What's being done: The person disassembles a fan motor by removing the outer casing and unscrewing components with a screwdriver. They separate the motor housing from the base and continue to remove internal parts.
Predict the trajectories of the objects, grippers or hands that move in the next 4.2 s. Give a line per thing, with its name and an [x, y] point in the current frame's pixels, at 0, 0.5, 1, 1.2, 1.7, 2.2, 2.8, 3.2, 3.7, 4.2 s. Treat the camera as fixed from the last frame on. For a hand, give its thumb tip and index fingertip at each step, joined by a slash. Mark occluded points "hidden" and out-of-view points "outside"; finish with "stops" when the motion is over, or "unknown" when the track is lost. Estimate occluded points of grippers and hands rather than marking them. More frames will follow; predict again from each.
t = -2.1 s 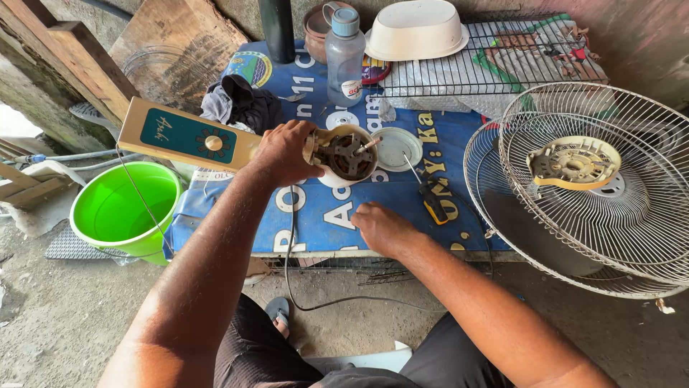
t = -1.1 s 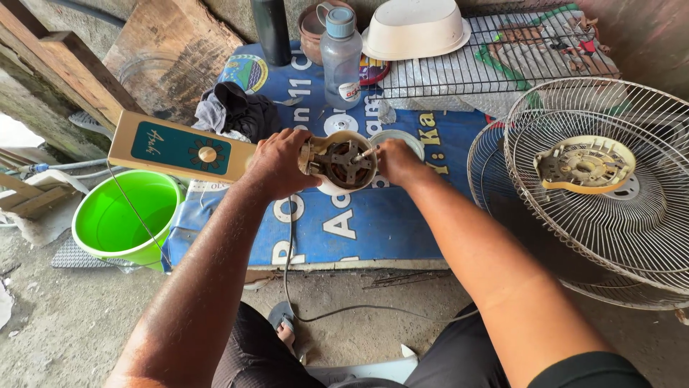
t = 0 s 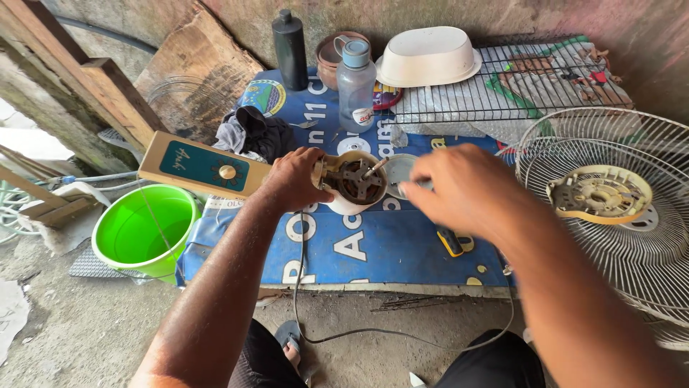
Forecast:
cream wall fan body with motor and base: [254, 177] [256, 180] [250, 191] [250, 186] [246, 187] [246, 189] [270, 197] [271, 208] [270, 197] [299, 167]
left hand: [331, 203]/[323, 156] [330, 207]/[324, 162] [329, 214]/[323, 167] [329, 212]/[324, 166] [325, 217]/[322, 170] [310, 220]/[307, 182] [304, 232]/[268, 191] [285, 227]/[257, 206] [275, 207]/[273, 201] [307, 189]/[306, 175]
right hand: [410, 195]/[423, 188] outside unknown

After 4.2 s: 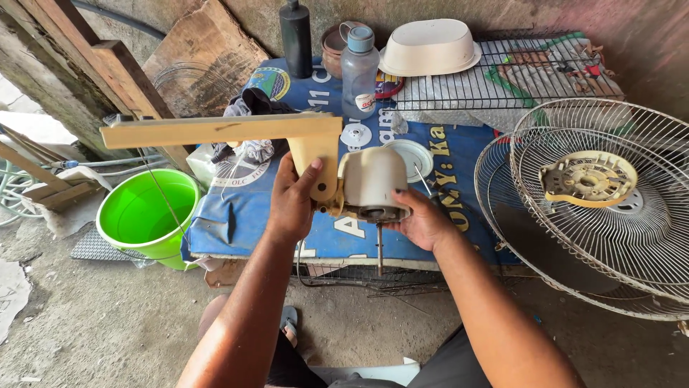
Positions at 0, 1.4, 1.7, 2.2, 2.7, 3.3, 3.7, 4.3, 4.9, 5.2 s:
cream wall fan body with motor and base: [307, 142] [276, 179] [280, 188] [287, 183] [282, 159] [271, 171] [273, 203] [264, 217] [266, 210] [274, 217]
left hand: [315, 161]/[313, 150] [296, 198]/[294, 166] [319, 213]/[319, 188] [315, 211]/[312, 178] [312, 179]/[314, 168] [292, 188]/[296, 168] [282, 211]/[277, 189] [293, 237]/[272, 214] [263, 260]/[228, 197] [270, 260]/[245, 200]
right hand: [396, 192]/[378, 185] [398, 259]/[419, 168] [398, 247]/[421, 180] [401, 248]/[430, 177] [394, 231]/[416, 159] [357, 192]/[381, 145] [362, 224]/[384, 169] [337, 228]/[357, 166] [339, 224]/[359, 161] [338, 220]/[361, 159]

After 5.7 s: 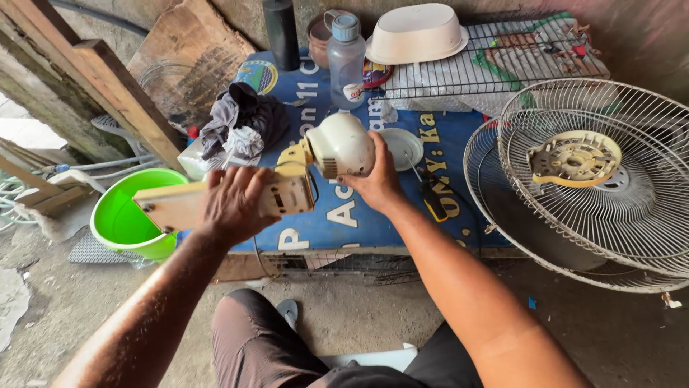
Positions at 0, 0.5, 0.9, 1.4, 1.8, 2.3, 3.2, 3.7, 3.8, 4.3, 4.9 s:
yellow and black screwdriver: [430, 196] [430, 196] [428, 194] [413, 219] [385, 240] [393, 237] [374, 238] [376, 236] [376, 234] [378, 231] [382, 233]
left hand: [274, 224]/[269, 172] [285, 228]/[278, 185] [312, 217]/[295, 171] [344, 203]/[339, 150] [344, 208]/[334, 150] [344, 210]/[332, 151] [344, 211]/[332, 152] [345, 211]/[333, 152] [345, 211]/[333, 152] [346, 211]/[334, 152] [339, 212]/[334, 152]
right hand: [338, 182]/[369, 134] [350, 194]/[374, 146] [423, 211]/[437, 188] [437, 241]/[424, 258] [408, 261]/[394, 276] [416, 255]/[398, 260] [385, 252]/[373, 260] [393, 250]/[373, 254] [394, 246]/[371, 251] [397, 237]/[375, 244] [397, 232]/[380, 241]

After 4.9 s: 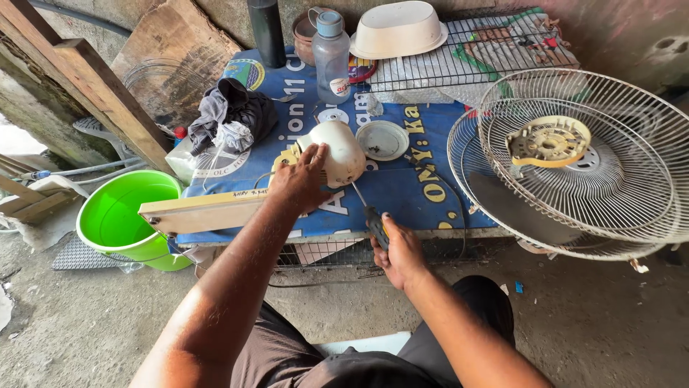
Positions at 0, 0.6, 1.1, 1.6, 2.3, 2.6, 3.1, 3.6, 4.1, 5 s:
yellow and black screwdriver: [372, 218] [371, 213] [361, 223] [363, 222] [360, 221] [361, 226] [363, 223] stops
left hand: [330, 200]/[323, 142] [345, 193]/[334, 170] [355, 194]/[347, 183] [353, 189]/[353, 188] [352, 181]/[352, 188] [348, 183]/[353, 187] [350, 188]/[356, 189] [350, 187]/[355, 188] [352, 187]/[357, 189] [356, 186]/[357, 192]
right hand: [387, 216]/[371, 226] [367, 222]/[383, 212] [356, 234]/[368, 216] [371, 236]/[368, 238] [363, 242]/[368, 236] [376, 240]/[362, 243] [383, 235]/[362, 241] [385, 232]/[366, 238] [387, 233]/[368, 240] [381, 239]/[375, 231]

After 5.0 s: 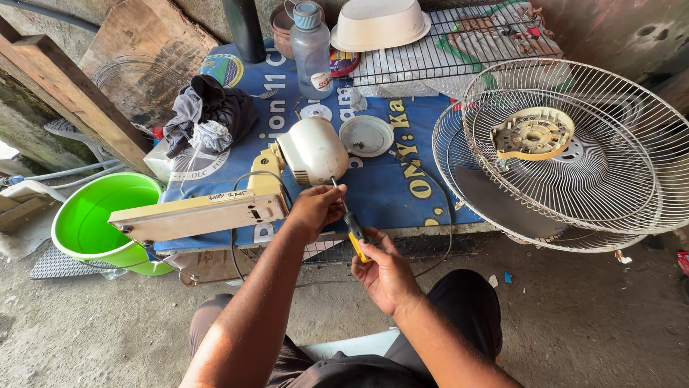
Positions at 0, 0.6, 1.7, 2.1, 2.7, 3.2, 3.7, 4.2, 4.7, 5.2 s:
right hand: [367, 240]/[361, 232] [366, 242]/[362, 233] [369, 244]/[359, 240] [368, 246]/[362, 236] [371, 245]/[362, 233] [375, 248]/[363, 243] [375, 252]/[365, 245] [374, 246]/[364, 240] [375, 249]/[365, 243] [379, 257]/[368, 248]

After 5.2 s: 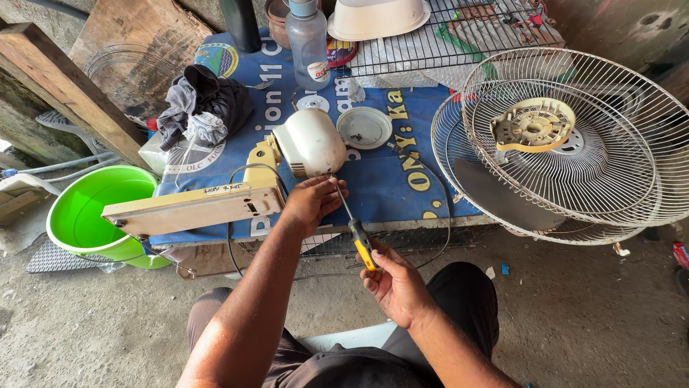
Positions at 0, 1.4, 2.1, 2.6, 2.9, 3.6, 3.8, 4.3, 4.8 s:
cream wall fan body with motor and base: [259, 178] [259, 178] [259, 178] [257, 182] [254, 183] [251, 186] stops
yellow and black screwdriver: [357, 230] [396, 186] [410, 178] [402, 178] stops
left hand: [332, 178]/[337, 179] [364, 135]/[365, 135] [330, 117]/[319, 102] [296, 198]/[272, 148] [290, 199]/[271, 144] [277, 187]/[273, 158] [275, 186]/[274, 162] [277, 187]/[272, 158] [279, 190]/[271, 157]
right hand: [376, 251]/[365, 243] [398, 197]/[406, 190] [403, 189]/[416, 180] [348, 173]/[385, 145] [318, 145]/[358, 140] [309, 140]/[339, 141] [314, 137]/[338, 144] [312, 133]/[331, 139] [313, 134]/[331, 140]

